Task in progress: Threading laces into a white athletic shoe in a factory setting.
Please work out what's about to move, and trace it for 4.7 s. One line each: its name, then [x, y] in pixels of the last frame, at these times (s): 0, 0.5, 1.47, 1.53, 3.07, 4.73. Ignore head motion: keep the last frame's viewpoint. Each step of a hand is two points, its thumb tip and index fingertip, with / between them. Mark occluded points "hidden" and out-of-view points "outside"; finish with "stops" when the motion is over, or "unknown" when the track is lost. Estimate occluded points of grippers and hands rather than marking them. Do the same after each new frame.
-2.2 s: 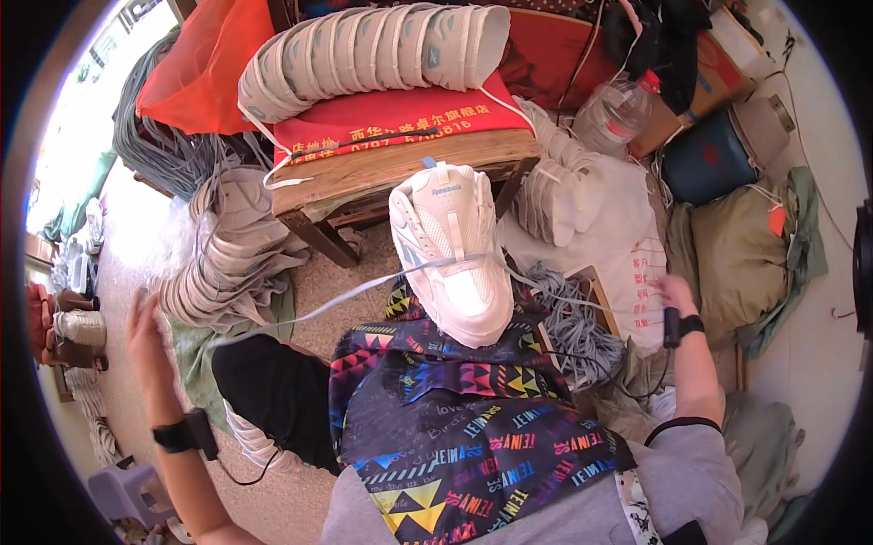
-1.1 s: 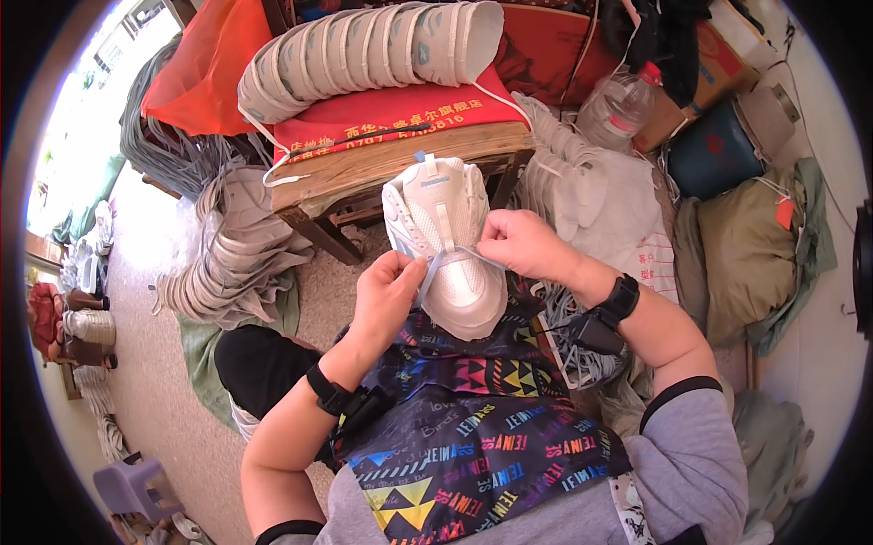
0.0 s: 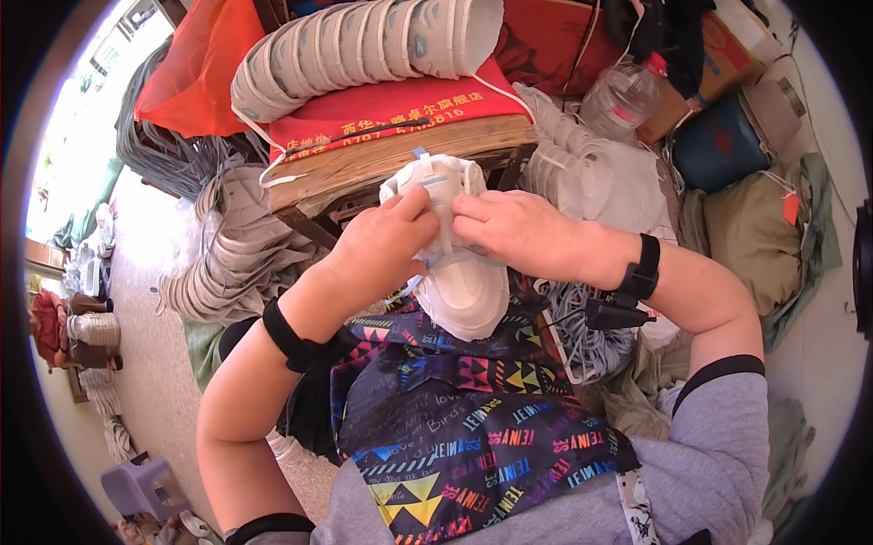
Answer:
light blue shoelace: [450, 253] [457, 249] [451, 255] [453, 255] [479, 233] [515, 324]
left hand: [417, 270]/[429, 238] [421, 279]/[425, 247] [427, 255]/[414, 251] [430, 256]/[417, 253] [465, 233]/[464, 221] [509, 322]/[531, 314]
right hand: [485, 245]/[473, 228] [486, 249]/[468, 225] [483, 250]/[466, 228] [483, 249]/[467, 230] [481, 211]/[488, 218] unknown

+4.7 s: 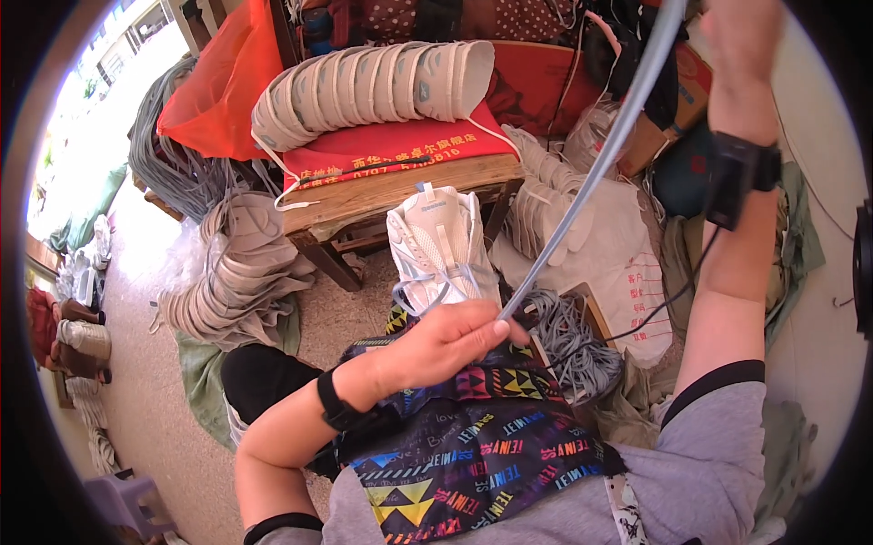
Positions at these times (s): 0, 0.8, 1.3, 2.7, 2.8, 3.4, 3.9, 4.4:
light blue shoelace: [507, 308] [428, 269] [433, 253] [419, 235] [418, 234] [436, 257] [451, 264] [452, 245]
left hand: [501, 323]/[519, 319] [393, 293]/[388, 293] [356, 167]/[375, 213] [328, 35]/[357, 76] [324, 36]/[353, 75] [194, 175]/[205, 161] [121, 351]/[118, 338] [89, 365]/[78, 350]

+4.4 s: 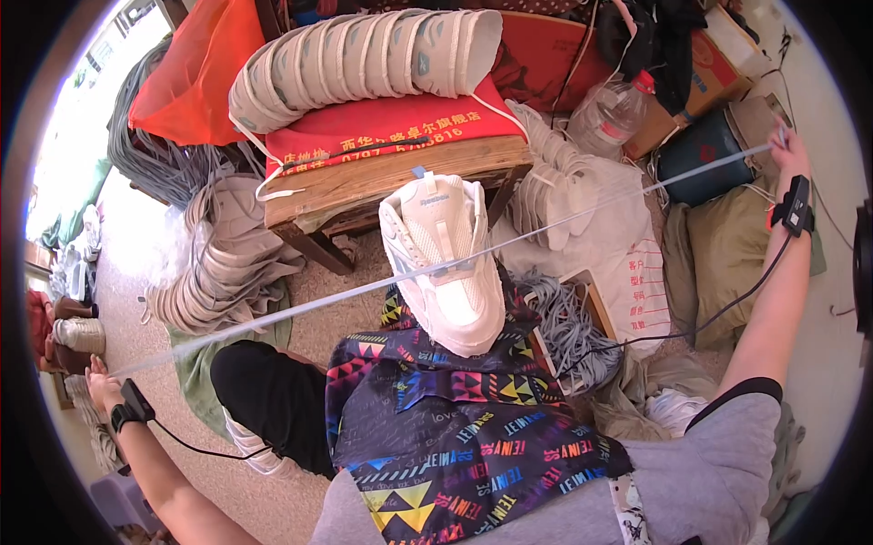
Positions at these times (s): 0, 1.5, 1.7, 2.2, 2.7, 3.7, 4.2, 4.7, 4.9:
light blue shoelace: [450, 264] [447, 266] [443, 266] [447, 266] [445, 264] [448, 271] [438, 265] [521, 303] [454, 272]
left hand: [88, 368]/[75, 355] [415, 266]/[405, 265] [408, 275]/[396, 279] [400, 279]/[414, 254] [407, 276]/[410, 254] [424, 221]/[427, 227] [417, 218]/[415, 188] [525, 298]/[521, 327] [430, 183]/[457, 250]
right hand: [778, 125]/[773, 116] [479, 259]/[486, 254] [489, 263]/[487, 257] [482, 250]/[469, 231] [483, 253]/[472, 234] [449, 212]/[448, 223] [445, 212]/[440, 210] unknown

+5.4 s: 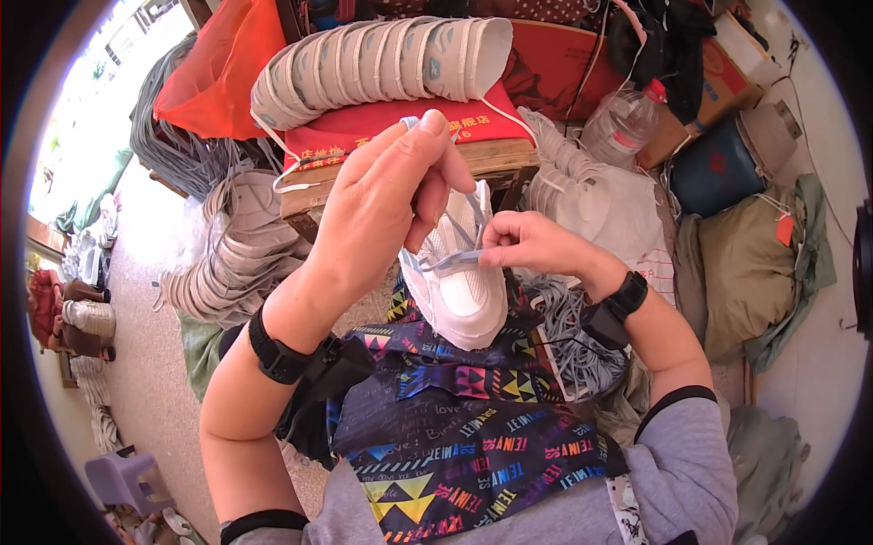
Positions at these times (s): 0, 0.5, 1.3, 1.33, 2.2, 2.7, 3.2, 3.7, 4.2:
light blue shoelace: [454, 259] [457, 257] [423, 263] [422, 261] [445, 239] [453, 244] stops
left hand: [426, 115]/[452, 185] [453, 77]/[466, 176] [460, 77]/[486, 153] [458, 74]/[484, 149] [206, 182]/[215, 178] [424, 268]/[427, 257] [412, 276]/[414, 268] [182, 257]/[183, 254] [215, 247]/[224, 244]
right hand: [483, 263]/[490, 258] [478, 264]/[492, 248] [440, 254]/[443, 245] [440, 248]/[443, 240] [573, 81]/[574, 104] [669, 125]/[665, 125] [695, 112]/[701, 121] [763, 146]/[756, 137] [599, 186]/[589, 187]

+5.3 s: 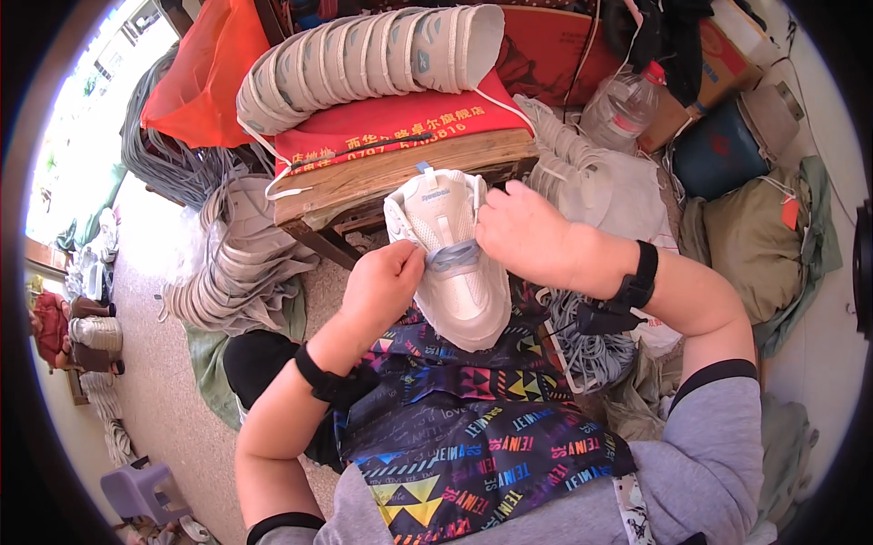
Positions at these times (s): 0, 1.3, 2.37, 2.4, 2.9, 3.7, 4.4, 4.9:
light blue shoelace: [452, 253] [446, 250] [402, 261] [406, 258] [448, 236] [453, 236] [448, 237] [437, 246]
left hand: [418, 263]/[412, 271] [420, 215]/[428, 231] [287, 54]/[335, 39] [300, 69]/[339, 52] [170, 255]/[174, 249] [423, 259]/[416, 254] [402, 246]/[409, 240] [260, 228]/[266, 202]
right hand: [499, 240]/[494, 232] [462, 198]/[465, 213] [390, 134]/[375, 128] [381, 145]/[363, 144] [697, 94]/[699, 97] [720, 86]/[724, 92] [738, 88]/[735, 86] [479, 251]/[474, 233]

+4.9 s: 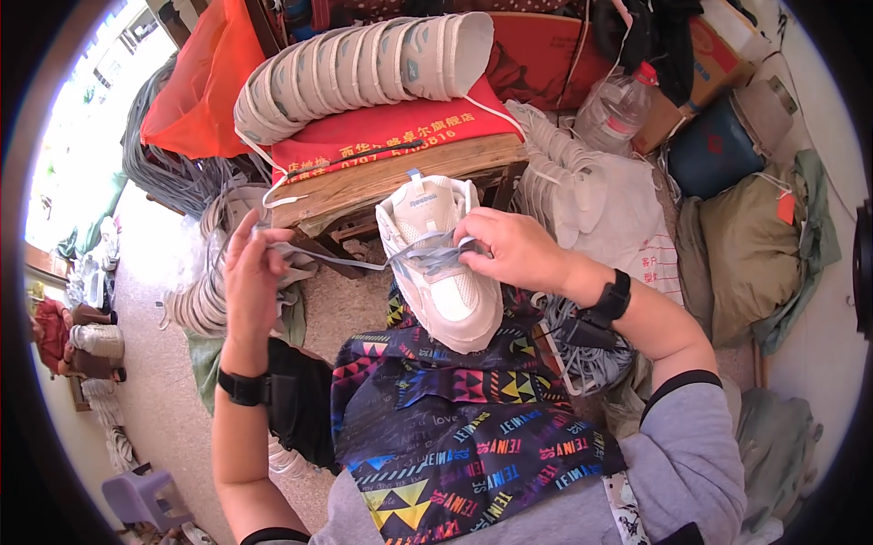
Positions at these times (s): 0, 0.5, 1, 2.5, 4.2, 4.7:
left hand: [258, 236]/[263, 211] [124, 286]/[123, 273] [273, 230]/[278, 215] [384, 242]/[384, 234] [272, 250]/[274, 229] [137, 301]/[140, 289]
right hand: [469, 255]/[464, 237] [482, 236]/[479, 228] [488, 233]/[480, 228] [476, 257]/[474, 240] [589, 125]/[573, 133] [734, 92]/[727, 89]

